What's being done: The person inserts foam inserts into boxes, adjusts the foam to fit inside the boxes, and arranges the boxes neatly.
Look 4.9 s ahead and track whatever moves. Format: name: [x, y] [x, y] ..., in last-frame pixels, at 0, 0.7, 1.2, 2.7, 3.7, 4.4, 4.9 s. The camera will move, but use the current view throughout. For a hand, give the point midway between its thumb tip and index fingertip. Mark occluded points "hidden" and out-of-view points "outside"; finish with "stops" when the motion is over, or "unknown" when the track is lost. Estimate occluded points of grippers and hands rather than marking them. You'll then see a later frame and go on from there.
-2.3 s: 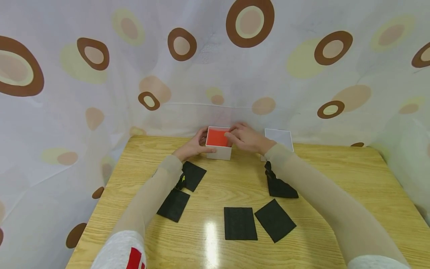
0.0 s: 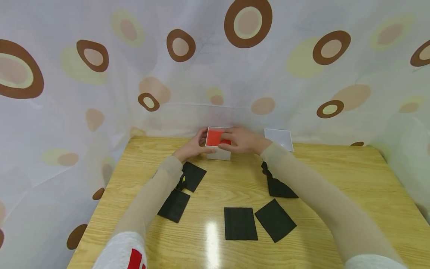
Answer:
left hand: [218, 138] [218, 138] [217, 138] [214, 140] [185, 179] [176, 198] [175, 197]
right hand: [226, 145] [265, 142] [291, 136] [286, 143] stops

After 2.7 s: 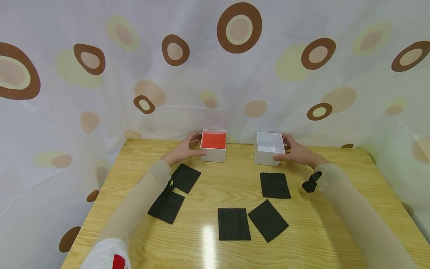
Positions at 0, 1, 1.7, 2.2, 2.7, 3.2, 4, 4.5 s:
black foam square: [167, 206] [167, 206] [167, 206] [167, 206] [168, 206] [168, 207] [180, 191] [224, 160]
left hand: [208, 141] [179, 180] [171, 199] [170, 198] [171, 200] [173, 201] [183, 188] [222, 159]

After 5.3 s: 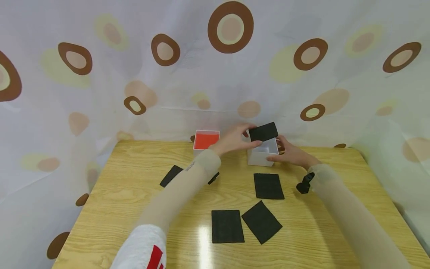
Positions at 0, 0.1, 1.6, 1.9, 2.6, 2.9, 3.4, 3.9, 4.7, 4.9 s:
black foam square: [263, 132] [264, 133] [265, 143] stops
left hand: [262, 135] [263, 136] [269, 152] [267, 148] [267, 153] stops

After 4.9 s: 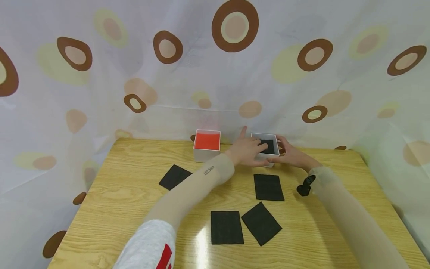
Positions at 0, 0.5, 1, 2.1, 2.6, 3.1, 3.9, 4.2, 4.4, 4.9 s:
black foam square: [175, 177] [175, 177] [175, 177] [177, 181] [177, 181] [177, 183] [175, 182] [174, 181] [174, 176] [188, 174]
left hand: [271, 155] [268, 156] [251, 166] [184, 175] [181, 175] [180, 177] [181, 179] [180, 178] [181, 175] [192, 173]

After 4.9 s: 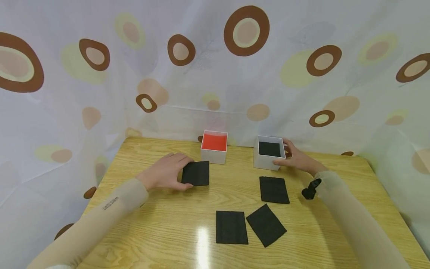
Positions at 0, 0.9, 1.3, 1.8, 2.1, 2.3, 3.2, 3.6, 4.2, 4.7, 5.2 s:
black foam square: [196, 173] [242, 154] [260, 153] [270, 147] [271, 146] [271, 146] [272, 146] [275, 145] [277, 148] stops
left hand: [199, 172] [242, 153] [260, 151] [271, 147] [273, 146] [273, 147] [272, 156] [281, 157] [285, 154] stops

